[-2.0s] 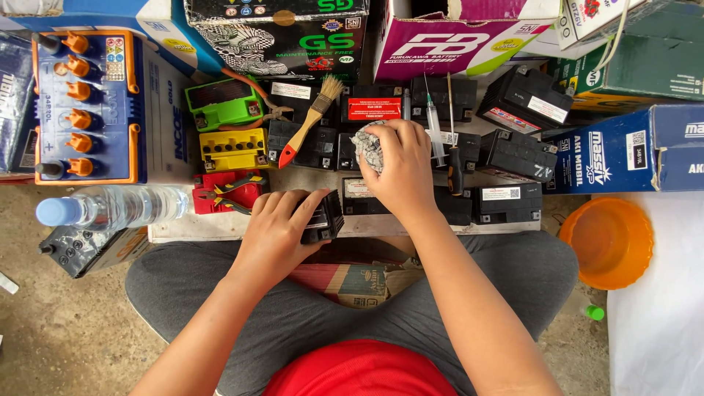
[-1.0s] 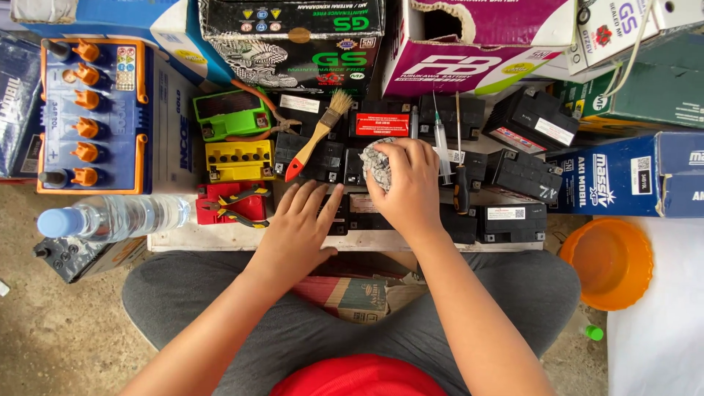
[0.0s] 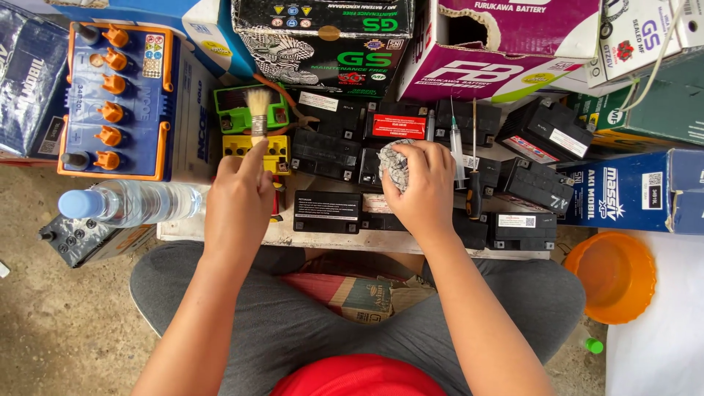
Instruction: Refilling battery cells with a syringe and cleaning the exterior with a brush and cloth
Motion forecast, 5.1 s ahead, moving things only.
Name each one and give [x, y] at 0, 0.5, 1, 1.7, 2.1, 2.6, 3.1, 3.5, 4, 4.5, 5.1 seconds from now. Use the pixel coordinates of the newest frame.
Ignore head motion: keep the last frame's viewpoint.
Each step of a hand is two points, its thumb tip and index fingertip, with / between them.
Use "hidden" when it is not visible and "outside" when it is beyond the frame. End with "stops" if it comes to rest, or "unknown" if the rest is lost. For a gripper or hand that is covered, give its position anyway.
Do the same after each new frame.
orange-handled pliers: [290, 114] [290, 114] [301, 118] [295, 86] [236, 139] [252, 141] [251, 145] [243, 143] stops
left hand: [263, 179]/[263, 145] [273, 166]/[261, 141] [289, 116]/[301, 100] [276, 86]/[285, 72] [220, 143]/[218, 133] [228, 142]/[229, 136] [246, 144]/[232, 119] [351, 136]/[345, 96] [362, 135]/[342, 102] stops

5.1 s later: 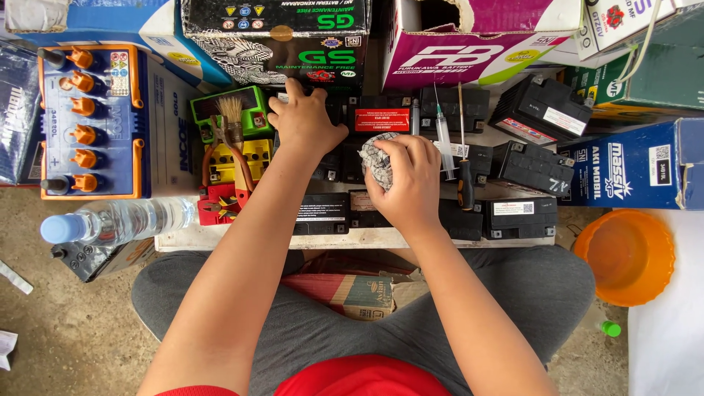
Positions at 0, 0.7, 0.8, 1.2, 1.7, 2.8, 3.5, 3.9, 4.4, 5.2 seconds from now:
checkered gray cloth: [378, 160] [379, 159] [379, 160] [378, 158] [379, 165] [432, 187] [439, 193] [458, 195] [380, 147] [391, 145]
black battery with white sticker: [313, 114] [312, 112] [312, 112] [315, 107] [320, 114] [393, 156] [383, 164] [384, 163] [361, 166] [364, 165]
plain black battery: [328, 166] [328, 166] [328, 166] [328, 166] [328, 166] [328, 166] [328, 166] [328, 166] [328, 166] [310, 163]
left hand: [342, 129]/[321, 102] [343, 125]/[322, 101] [343, 125]/[323, 102] [347, 119]/[322, 95] [347, 131]/[332, 93] [419, 191]/[411, 134] [377, 199]/[369, 123] [378, 202]/[364, 129] [374, 194]/[351, 129] [301, 193]/[317, 136]
right hand: [372, 164]/[378, 146] [370, 166]/[376, 146] [369, 166]/[376, 145] [370, 163]/[376, 143] [366, 169]/[378, 139] [415, 190]/[419, 145] [403, 202]/[434, 147] [434, 208]/[448, 154] [353, 153]/[378, 104] [380, 143]/[393, 118]

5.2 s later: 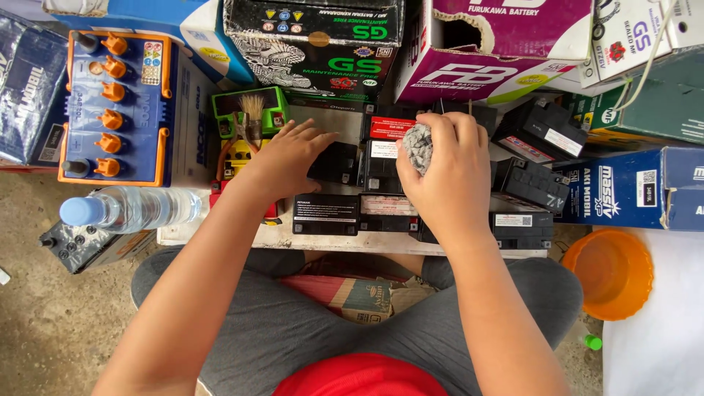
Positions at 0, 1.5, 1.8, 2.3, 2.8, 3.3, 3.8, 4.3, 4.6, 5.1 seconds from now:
checkered gray cloth: [418, 148] [425, 146] [402, 153] [445, 144] [415, 147] [394, 153] [426, 153] [411, 190] [404, 192] [402, 168]
black battery with white sticker: [391, 166] [390, 168] [381, 167] [405, 168] [375, 173] [378, 169] [381, 165] [407, 162] [406, 161] [382, 165]
plain black battery: [328, 163] [329, 117] stops
left hand: [315, 192]/[334, 138] [367, 212]/[382, 119] [381, 201]/[381, 130] [397, 204]/[388, 134] [382, 200]/[383, 134] [385, 199]/[382, 135] [382, 202]/[384, 135] [386, 205]/[382, 137] [379, 196]/[382, 137] [386, 201]/[381, 135]
right hand: [406, 146]/[422, 124] [399, 150]/[443, 103] [390, 162]/[406, 119] [442, 154]/[464, 114] [384, 175]/[393, 132] [358, 180]/[360, 144] [393, 169]/[404, 132] [389, 225]/[381, 198] [373, 228]/[374, 190] [379, 174]/[399, 137]

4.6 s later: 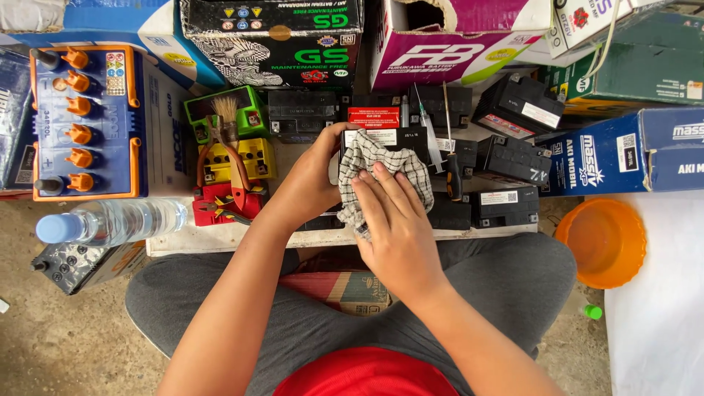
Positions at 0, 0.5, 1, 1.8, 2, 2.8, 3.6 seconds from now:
checkered gray cloth: [382, 179] [377, 155] [378, 167] [325, 135] [331, 140] [365, 140] [386, 136]
black battery with white sticker: [383, 148] [359, 155] [382, 150] hidden hidden hidden [342, 165]
right hand: [356, 219]/[350, 180] [355, 164]/[370, 125] [350, 202]/[334, 173] [311, 135]/[324, 103] [328, 146]/[329, 111] [329, 161]/[322, 136] [350, 159]/[343, 125]

